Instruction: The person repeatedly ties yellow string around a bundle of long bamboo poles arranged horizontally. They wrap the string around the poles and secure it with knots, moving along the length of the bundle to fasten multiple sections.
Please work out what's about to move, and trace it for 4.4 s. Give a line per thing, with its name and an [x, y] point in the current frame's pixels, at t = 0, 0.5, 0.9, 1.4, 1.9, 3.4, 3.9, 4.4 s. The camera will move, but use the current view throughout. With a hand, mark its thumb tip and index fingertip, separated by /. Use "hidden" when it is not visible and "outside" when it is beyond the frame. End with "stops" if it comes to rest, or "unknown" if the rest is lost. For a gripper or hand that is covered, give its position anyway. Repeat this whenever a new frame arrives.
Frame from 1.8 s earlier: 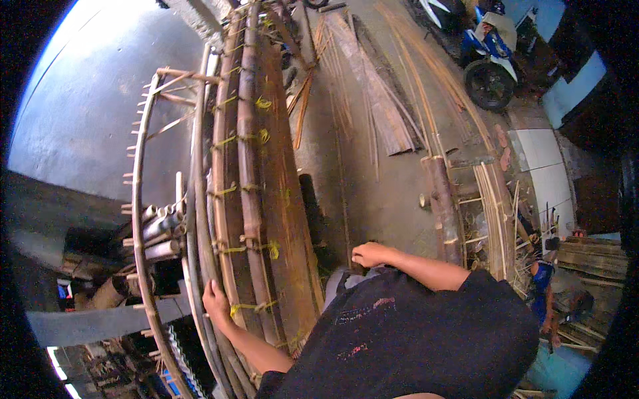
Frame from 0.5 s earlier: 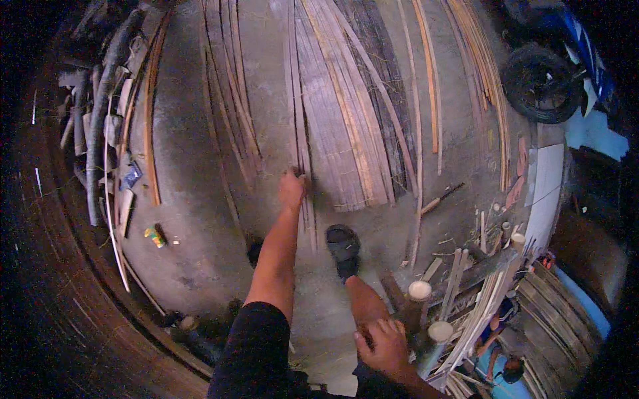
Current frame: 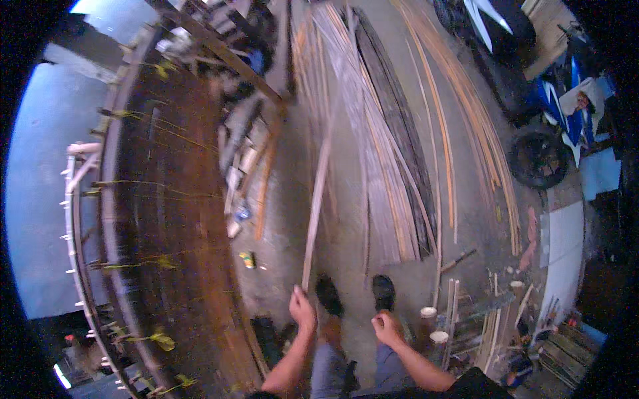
long flat bamboo slat: [323, 165] [291, 217] [126, 300] [117, 281] [115, 155] stops
yellow string: hidden [70, 120] [70, 120] [70, 120] [139, 72] [115, 57] [96, 63] [114, 58]
left hand: [298, 288]/[305, 294] outside outside outside [126, 398]/[129, 397] [126, 87]/[127, 92] stops
right hand: [372, 318]/[376, 316] [275, 152]/[258, 153] [101, 358]/[104, 357] [145, 368]/[160, 371] [166, 82]/[179, 85] [153, 76]/[166, 80] [82, 100]/[87, 106] [137, 66]/[149, 62]

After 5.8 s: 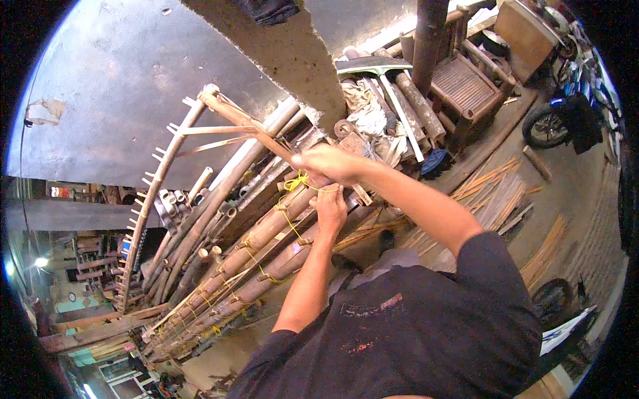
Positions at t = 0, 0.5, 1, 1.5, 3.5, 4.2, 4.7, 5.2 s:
yellow string: [302, 183] [308, 171] [339, 184] stops
left hand: [341, 190]/[340, 188] [345, 186]/[344, 184] [306, 134]/[309, 137] [240, 242]/[240, 238] [145, 219]/[146, 217] [233, 278]/[235, 272] [208, 256]/[215, 254] [145, 229]/[147, 228]
right hand: [298, 170]/[302, 177] [303, 152]/[316, 162] [353, 235]/[362, 236] [286, 292]/[286, 295] [329, 284]/[319, 281] [200, 266]/[212, 258] [239, 307]/[248, 311] [277, 311]/[273, 308]

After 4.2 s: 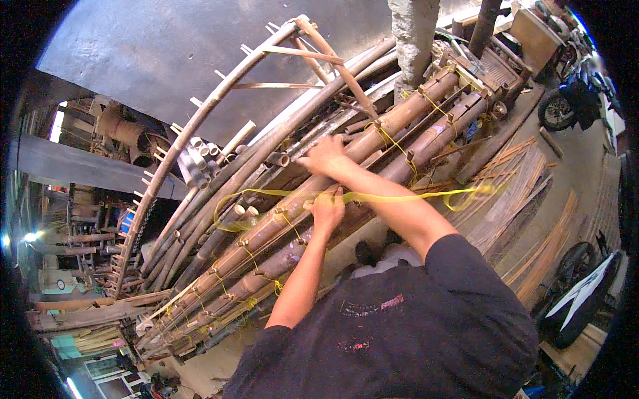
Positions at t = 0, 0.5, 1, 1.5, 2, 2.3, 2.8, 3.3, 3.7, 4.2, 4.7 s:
yellow string: [253, 257] [253, 257] [253, 257] [253, 257] [253, 257] [253, 257] [253, 257] [268, 274] [235, 263] [225, 266] [253, 256]
left hand: [337, 191]/[335, 188] [316, 150]/[322, 152] [207, 128]/[211, 126] [300, 228]/[293, 220] [287, 223]/[289, 221] [261, 184]/[267, 186] [240, 222]/[241, 217] [261, 252]/[259, 248] [263, 255]/[262, 250] [259, 252]/[259, 247] [235, 230]/[243, 233]
right hand: [295, 170]/[309, 165] [355, 222]/[363, 231] [401, 225]/[394, 224] [302, 228]/[297, 227] [279, 264]/[292, 262] [322, 270]/[333, 278] [334, 280]/[335, 273] [275, 299]/[281, 311] [219, 287]/[230, 285] [221, 246]/[237, 237] [265, 296]/[277, 298]

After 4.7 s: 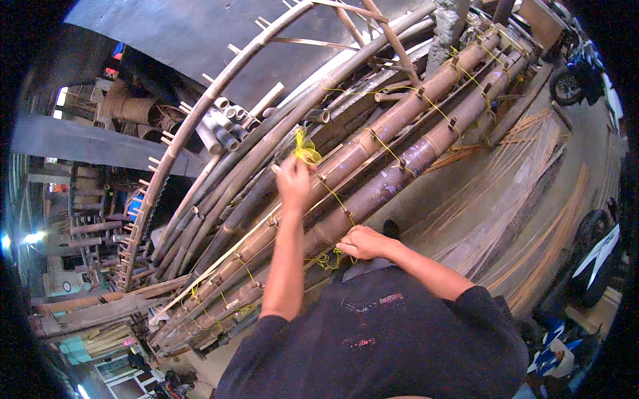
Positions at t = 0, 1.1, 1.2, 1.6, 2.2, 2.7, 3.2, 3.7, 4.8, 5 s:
yellow string: [319, 260] [272, 242] [270, 244] [280, 243] [288, 228] [278, 242] stops
yellow string: [248, 271] [248, 271] [248, 271] [248, 271] [248, 271] [251, 257] [247, 280] [249, 277] [240, 277] [240, 277]
yellow string: hidden [223, 299] [223, 299] [223, 299] [223, 299] [223, 299] [223, 299] [223, 299] [227, 310] [202, 316]
left hand: [308, 160]/[315, 166] [283, 229]/[283, 222] [282, 229]/[282, 221] [255, 203]/[263, 205] [261, 189]/[263, 193] [256, 254]/[252, 245] [249, 259]/[254, 259] [233, 225]/[237, 225] [232, 285]/[228, 279] [232, 282]/[228, 278]
right hand: [341, 247]/[353, 249] [245, 225]/[256, 227] [241, 224]/[252, 232] [298, 282]/[310, 283] [272, 316]/[279, 310] [218, 278]/[220, 279] [257, 306]/[271, 307] [307, 279]/[299, 287] [251, 304]/[247, 304] [195, 317]/[196, 314]

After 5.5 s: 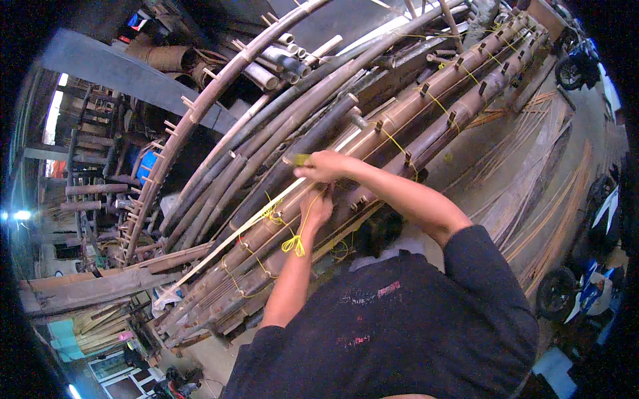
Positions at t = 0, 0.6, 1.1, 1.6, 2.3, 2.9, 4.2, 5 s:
yellow string: [300, 229] [336, 197] stops
yellow string: [277, 214] [277, 214] [277, 214] [277, 214] [266, 247] [292, 230] [331, 190] [331, 190]
yellow string: [258, 259] [258, 259] [258, 259] [258, 259] [258, 259] [258, 259] [263, 263] [267, 279]
left hand: [331, 185]/[329, 186] [304, 148]/[304, 153] [265, 213]/[262, 205] [238, 215]/[230, 206] [287, 223]/[286, 222] [261, 187]/[262, 183] [241, 241]/[249, 241] [245, 272]/[243, 266]
right hand: [300, 169]/[314, 171] [388, 199]/[386, 205] [338, 268]/[339, 267] [312, 264]/[310, 266] [262, 238]/[277, 242] [333, 245]/[324, 246] [268, 293]/[280, 293] [220, 288]/[223, 286]

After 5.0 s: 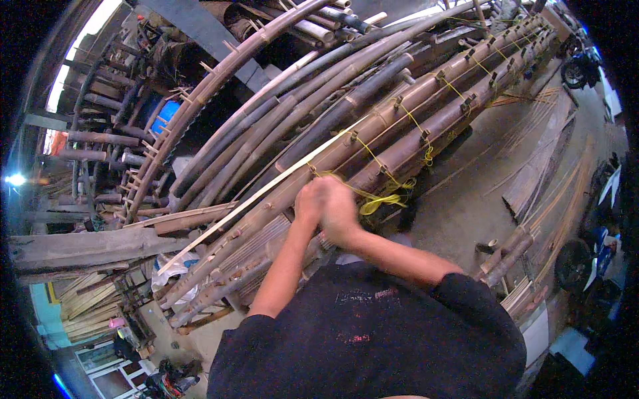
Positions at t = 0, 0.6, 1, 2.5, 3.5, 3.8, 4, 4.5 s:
long flat bamboo slat: hidden hidden hidden [565, 149] [569, 147] [572, 109] [572, 87] [525, 52]
yellow string: [359, 195] [334, 194] [359, 160] hidden hidden hidden hidden hidden
left hand: [326, 190]/[322, 184] [322, 180]/[321, 185] [302, 142]/[299, 143] [536, 202]/[531, 200] [551, 168]/[548, 172] [576, 122]/[573, 128] [572, 108]/[567, 111] [478, 102]/[469, 112]
right hand: [322, 183]/[318, 186] [336, 237]/[340, 235] [338, 238]/[348, 237] [524, 215]/[519, 219] [553, 183]/[550, 187] [545, 163]/[539, 164] [550, 133]/[548, 130] [542, 42]/[539, 38]

